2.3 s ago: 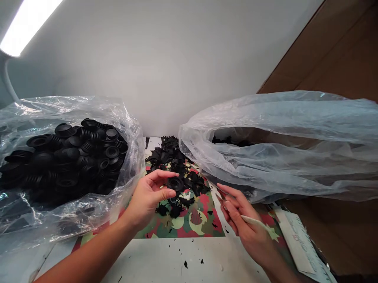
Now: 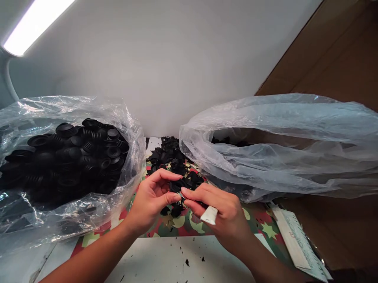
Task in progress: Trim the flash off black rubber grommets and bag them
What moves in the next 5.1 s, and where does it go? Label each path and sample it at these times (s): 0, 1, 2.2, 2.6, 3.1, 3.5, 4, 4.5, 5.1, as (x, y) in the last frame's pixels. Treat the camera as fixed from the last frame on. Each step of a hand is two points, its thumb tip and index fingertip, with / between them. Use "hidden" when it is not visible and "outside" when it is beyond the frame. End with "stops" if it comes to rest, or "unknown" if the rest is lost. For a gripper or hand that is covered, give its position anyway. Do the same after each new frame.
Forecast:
right hand: (187, 200)/(179, 195) (187, 199)/(179, 194) (191, 201)/(184, 199) (191, 200)/(183, 198) (191, 200)/(183, 198) (191, 199)/(182, 197) (189, 198)/(182, 201) (187, 198)/(179, 198) (190, 198)/(181, 197)

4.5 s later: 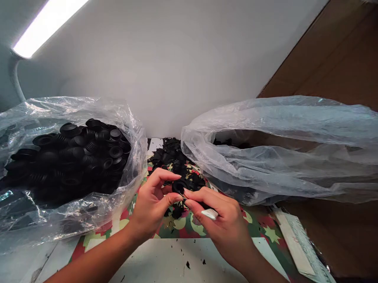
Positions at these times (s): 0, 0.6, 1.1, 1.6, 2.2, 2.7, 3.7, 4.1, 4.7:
white stick-shaped trimming tool: (210, 214) (211, 220) (228, 209) (238, 203) (200, 173) (205, 182) (205, 192) (204, 188) (226, 184)
metal snips: (200, 204) (202, 206) (233, 206) (240, 210) (246, 217) stops
black rubber grommet: (178, 187) (181, 188) (184, 186) (183, 185) (177, 180) (180, 182) (138, 159) (38, 141) hidden
left hand: (185, 193)/(180, 180) (186, 194)/(182, 180) (185, 193)/(182, 178) (181, 187)/(180, 176) (177, 188)/(169, 161) (182, 191)/(171, 163) (136, 165)/(143, 156) (34, 142)/(44, 136) (178, 171)/(182, 167)
right hand: (189, 199)/(181, 199) (191, 199)/(183, 197) (226, 203)/(220, 198) (237, 202)/(238, 208) (179, 179)/(183, 188) (182, 182)/(185, 193) (193, 191)/(192, 203) (192, 180)/(193, 195) (215, 175)/(196, 183)

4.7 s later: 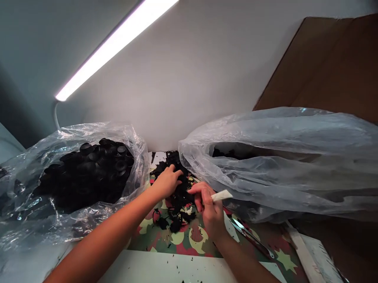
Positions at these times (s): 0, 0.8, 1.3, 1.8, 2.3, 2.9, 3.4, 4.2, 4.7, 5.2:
white stick-shaped trimming tool: (219, 197) (207, 219) (202, 227) (214, 203) (208, 220) (186, 218) (187, 233) (182, 223) (184, 227) (174, 221)
black rubber grommet: (180, 178) (169, 189) (165, 194) (166, 186) (171, 189) (175, 196) (169, 199) (166, 188) (171, 197) (172, 199)
left hand: (179, 184)/(183, 179) (177, 189)/(161, 172) (178, 197)/(172, 191) (168, 188)/(157, 185) (174, 191)/(177, 182) (180, 203)/(178, 192) (176, 204)/(176, 200) (165, 189)/(165, 183) (176, 198)/(175, 193) (176, 198)/(176, 196)
right hand: (207, 188)/(190, 196) (183, 197)/(182, 202) (182, 202)/(179, 206) (191, 189)/(194, 197) (192, 190)/(183, 187) (177, 196)/(179, 198) (174, 200)/(184, 214) (175, 199)/(178, 210) (182, 196)/(177, 194) (183, 194)/(179, 200)

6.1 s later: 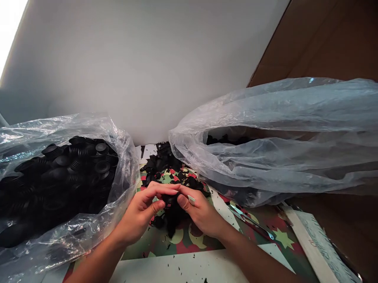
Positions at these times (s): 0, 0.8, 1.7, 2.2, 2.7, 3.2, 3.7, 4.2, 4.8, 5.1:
white stick-shaped trimming tool: (191, 200) (174, 228) (166, 228) (193, 204) (199, 198) (195, 186) (194, 190) (191, 198) (195, 190) (200, 188)
black rubber grommet: (169, 200) (167, 202) (152, 187) (169, 196) (171, 197) (161, 191) (161, 191) (167, 201) (171, 203) (164, 194)
left hand: (168, 199)/(176, 194) (170, 207)/(176, 203) (146, 181)/(151, 178) (172, 204)/(168, 189) (173, 203)/(168, 190) (154, 182)/(166, 192) (154, 183)/(165, 195) (163, 186)/(167, 202) (168, 193)/(169, 209) (167, 195)/(158, 189)
right hand: (174, 193)/(166, 198) (173, 200)/(180, 215) (166, 207)/(171, 220) (173, 200)/(173, 205) (175, 196)/(176, 203) (180, 187)/(180, 194) (180, 189)/(175, 193) (174, 196)/(174, 204) (177, 195)/(183, 213) (177, 194)/(174, 199)

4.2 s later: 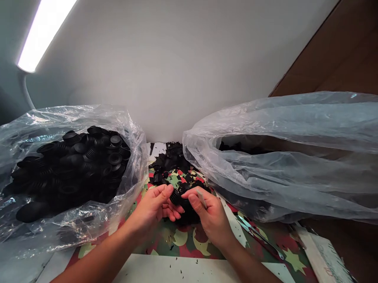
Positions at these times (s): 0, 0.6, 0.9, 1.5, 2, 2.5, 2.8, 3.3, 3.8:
white stick-shaped trimming tool: (202, 200) (208, 192) (213, 192) (215, 190) (210, 189) (226, 187) (247, 224) (227, 241) (229, 239)
left hand: (176, 184)/(177, 200) (181, 191)/(179, 207) (179, 193)/(169, 186) (185, 205)/(178, 197) (185, 203)/(181, 193) (181, 201)/(179, 202) stops
right hand: (186, 195)/(182, 203) (190, 194)/(193, 214) (189, 194)/(184, 198) (190, 196)/(196, 209) (188, 195)/(193, 209) (203, 187)/(191, 200) (203, 197)/(192, 195) (189, 207)/(186, 213) (191, 206)/(188, 214)

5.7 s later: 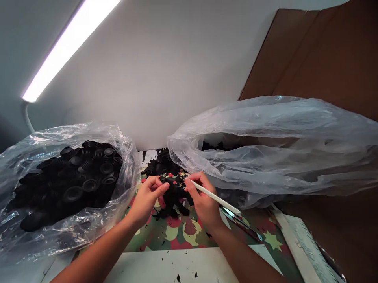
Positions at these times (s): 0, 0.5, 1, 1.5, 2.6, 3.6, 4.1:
white stick-shaped trimming tool: (214, 197) (197, 215) (199, 195) (191, 222) (181, 231) (185, 219) (178, 231)
black rubber grommet: (167, 183) (162, 191) (159, 190) (162, 190) (159, 196) (158, 198) (161, 199)
left hand: (172, 184)/(161, 194) (169, 194)/(159, 181) (164, 194)/(159, 174) (164, 194)/(164, 182) (167, 198)/(162, 197) (168, 199)/(165, 200) (169, 201)/(165, 201)
right hand: (186, 179)/(187, 185) (173, 195)/(171, 198) (182, 187)/(182, 192) (173, 190)/(167, 183) (169, 197)/(163, 193) (176, 191)/(174, 195) (171, 196)/(166, 200)

